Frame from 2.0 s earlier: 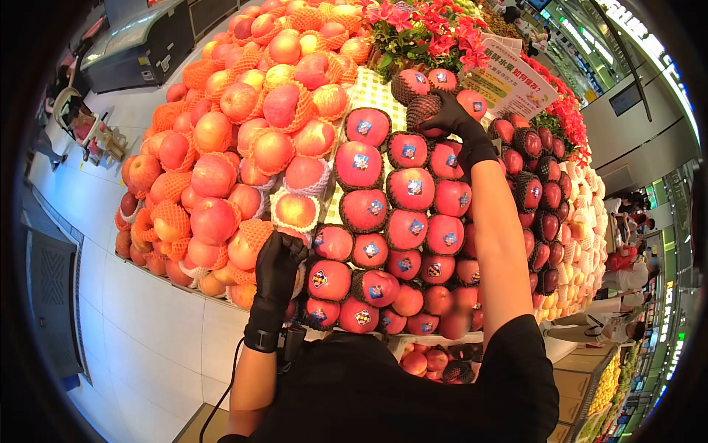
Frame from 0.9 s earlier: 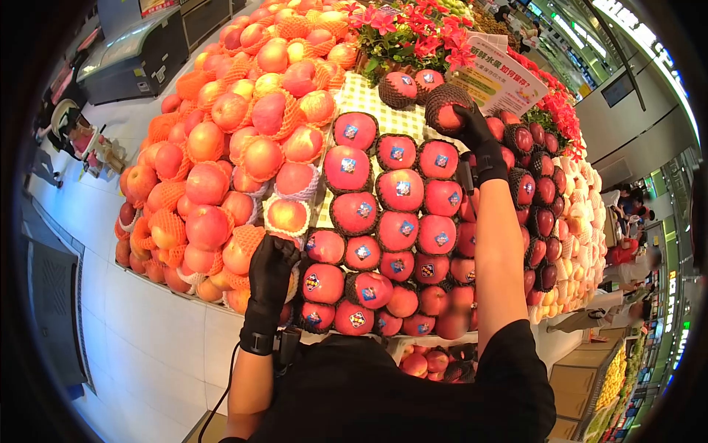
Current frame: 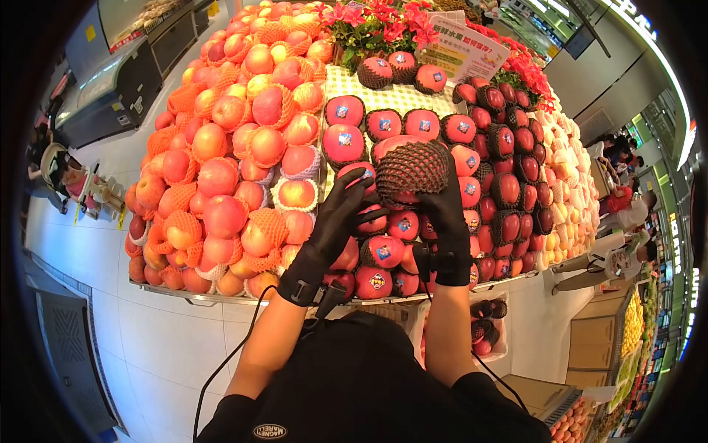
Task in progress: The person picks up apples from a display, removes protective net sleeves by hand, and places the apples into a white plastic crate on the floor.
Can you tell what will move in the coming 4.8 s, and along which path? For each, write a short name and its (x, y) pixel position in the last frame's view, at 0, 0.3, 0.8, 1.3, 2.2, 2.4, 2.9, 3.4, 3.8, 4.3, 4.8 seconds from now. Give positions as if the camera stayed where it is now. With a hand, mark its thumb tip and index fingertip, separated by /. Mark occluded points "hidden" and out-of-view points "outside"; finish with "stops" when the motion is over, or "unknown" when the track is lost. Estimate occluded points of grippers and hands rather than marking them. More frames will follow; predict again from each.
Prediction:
large red apple with blue sticker: (410, 169) (367, 197) (354, 211) (348, 214) (343, 212) (331, 214) (331, 221) (343, 227) (358, 220) (373, 206) (334, 214)
black foam net sleeve: (414, 172) (370, 207) (342, 231) (329, 237) (317, 221) (313, 242) (318, 250) (321, 250) (336, 240) (365, 238) (369, 225)
left hand: (357, 189)/(365, 174) (352, 207)/(373, 194) (354, 255)/(339, 196) (355, 263)/(321, 207) (331, 229)/(322, 191) (322, 239)/(325, 195) (328, 252)/(331, 203) (295, 201)/(337, 205) (317, 224)/(335, 209) (341, 231)/(339, 196) (322, 229)/(327, 198)
right hand: (410, 193)/(435, 144) (360, 238)/(397, 173) (371, 238)/(390, 196) (363, 239)/(381, 196) (373, 235)/(378, 205) (371, 235)/(382, 201) (353, 245)/(370, 193) (365, 258)/(366, 220) (380, 234)/(373, 209) (360, 224)/(411, 189) (349, 242)/(380, 208)

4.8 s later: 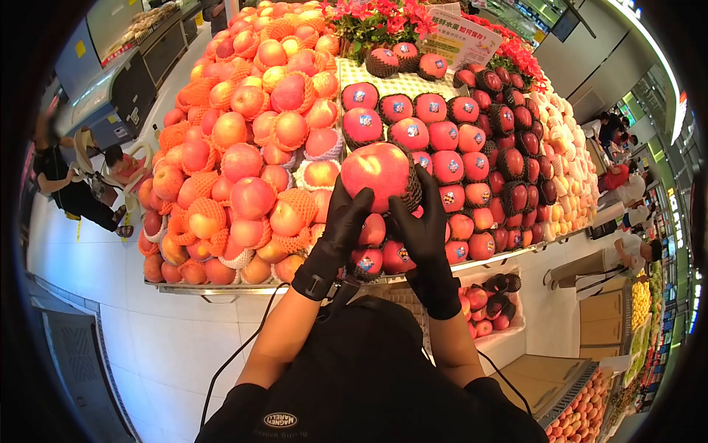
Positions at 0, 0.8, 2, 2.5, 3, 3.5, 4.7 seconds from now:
large red apple with blue sticker: (376, 176) (359, 182) (454, 219) (446, 240) (431, 246) (441, 274) (491, 304)
black foam net sleeve: (409, 183) (460, 190) (444, 253) (453, 267) (482, 284) (485, 310) (502, 306)
left hand: (369, 188)/(364, 166) (326, 177)/(379, 180) (473, 257)/(469, 193) (456, 240)/(450, 229) (435, 242)/(446, 240) (458, 276)/(462, 270) (515, 311)/(507, 298)
right hand: (393, 200)/(417, 168) (479, 181)/(479, 173) (484, 215)/(460, 208) (483, 239)/(475, 230) (511, 273)/(504, 272) (510, 303)/(513, 299) (516, 308)/(505, 298)

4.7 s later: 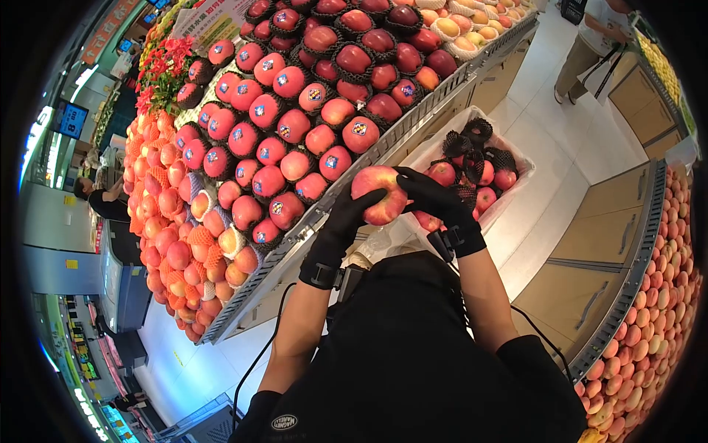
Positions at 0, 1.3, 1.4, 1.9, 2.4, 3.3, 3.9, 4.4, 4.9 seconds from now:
large red apple with blue sticker: (378, 194) (449, 217) (449, 216) (448, 218) (447, 220) (447, 220) (447, 220) (447, 220) hidden
left hand: (379, 191)/(378, 177) (308, 205)/(322, 200) (308, 209)/(323, 204) (303, 212)/(318, 210) (285, 222)/(302, 219) (250, 252)/(259, 261) (239, 252)/(250, 256) (209, 248)/(217, 253) (195, 250)/(200, 256)
right hand: (401, 180)/(389, 174) (449, 207)/(453, 201) (449, 207)/(454, 201) (461, 202)/(458, 205) (457, 183)/(453, 175) (404, 171)/(399, 171) (385, 155)/(387, 156) (347, 137)/(351, 142) (310, 142)/(308, 142)

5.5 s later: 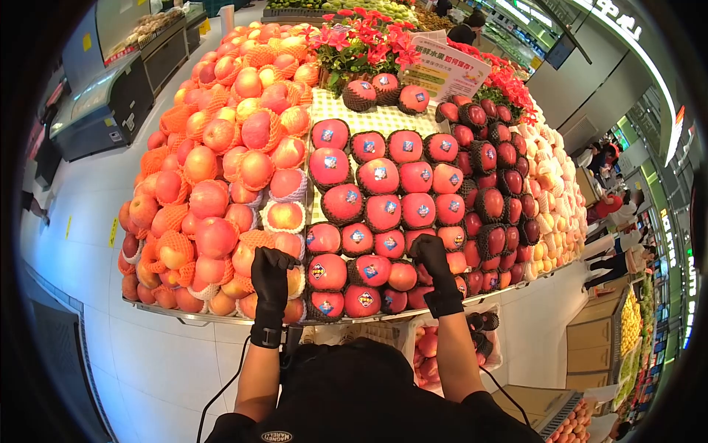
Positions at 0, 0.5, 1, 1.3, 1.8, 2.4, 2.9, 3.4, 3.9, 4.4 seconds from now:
red apple with blue sticker: (360, 94) (360, 94) (360, 94) (360, 94) (360, 95) (358, 95) (360, 101) (364, 99) (400, 116) (401, 191)
black foam net sleeve: (356, 100) (356, 100) (356, 100) (356, 100) (355, 100) (353, 101) (355, 106) (356, 102) (391, 116) (389, 188)
left hand: (259, 248)/(270, 261) (257, 251)/(266, 269) (259, 247)/(272, 258) (277, 244)/(285, 252) (288, 244)/(287, 248) (258, 244)/(275, 245) (284, 247)/(280, 247) (277, 245)/(275, 247) (269, 242)/(284, 247) (319, 221)/(337, 213)
right hand: (419, 245)/(414, 250) (431, 201)/(425, 202) (410, 167)/(409, 153) (390, 141)/(399, 116) (362, 113)/(371, 83) (347, 105)/(359, 79) (352, 112)/(360, 82) (356, 109)/(360, 87) (387, 132)/(400, 100) (386, 215)/(411, 173)

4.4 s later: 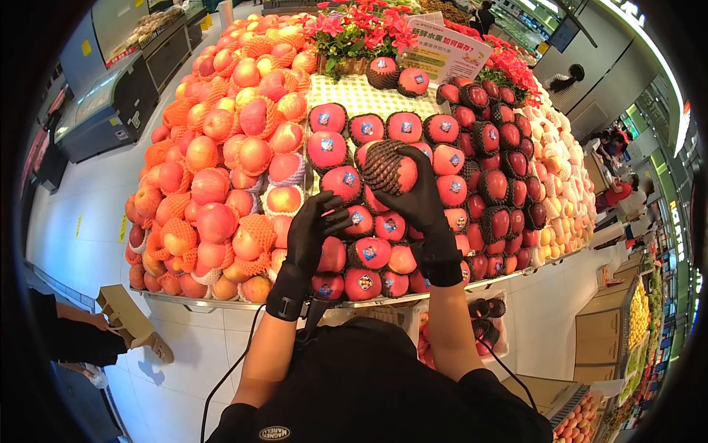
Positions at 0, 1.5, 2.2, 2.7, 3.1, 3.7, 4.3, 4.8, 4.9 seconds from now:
red apple with blue sticker: (394, 169) (322, 226) (327, 226) (314, 236) (307, 221) (307, 233) (312, 233) (316, 240) (318, 241)
black foam net sleeve: (382, 167) (306, 220) (303, 223) (299, 242) (293, 209) (293, 229) (290, 229) (295, 241) (296, 242)
left hand: (311, 201)/(331, 193) (311, 227)/(314, 211) (304, 230)/(308, 218) (310, 229)/(317, 210) (298, 216)/(317, 204) (287, 220)/(301, 204) (291, 228)/(300, 203) (311, 236)/(321, 216) (319, 258)/(320, 224)
right hand: (377, 193)/(402, 150) (320, 236)/(345, 212) (326, 234)/(347, 210) (310, 262)/(337, 203) (317, 248)/(347, 199) (295, 258)/(328, 204) (303, 258)/(333, 206) (309, 266)/(334, 213) (312, 268)/(338, 215)

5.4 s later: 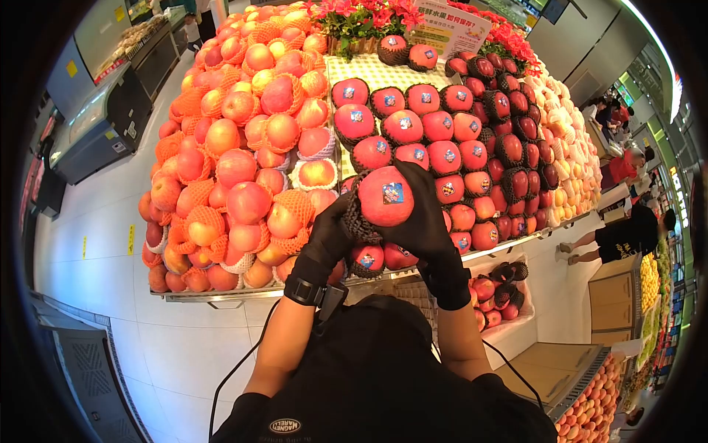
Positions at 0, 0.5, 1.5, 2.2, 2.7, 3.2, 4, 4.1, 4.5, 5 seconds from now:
red apple with blue sticker: (385, 196) (375, 192) (369, 202) (419, 209) (489, 220) (516, 248) (522, 285) (526, 290) (518, 306) (495, 280)
black foam net sleeve: (362, 218) (361, 215) (346, 186) (390, 195) (424, 216) (430, 229) (431, 246) (431, 247) (416, 246) (422, 252)
left hand: (365, 215)/(370, 195) (380, 214)/(366, 179) (377, 218)/(366, 191) (382, 188)/(401, 178) (415, 207)/(428, 198) (414, 215)/(433, 210) (421, 234)/(433, 228) (422, 237)/(432, 230) (419, 256)/(423, 236) (428, 257)/(424, 239)
right hand: (379, 224)/(402, 166) (392, 207)/(412, 169) (363, 239)/(395, 179) (413, 234)/(430, 192) (464, 239)/(494, 214) (525, 257)/(518, 239) (527, 282)/(527, 275) (532, 287)/(530, 282) (521, 301)/(521, 297) (486, 279)/(500, 273)

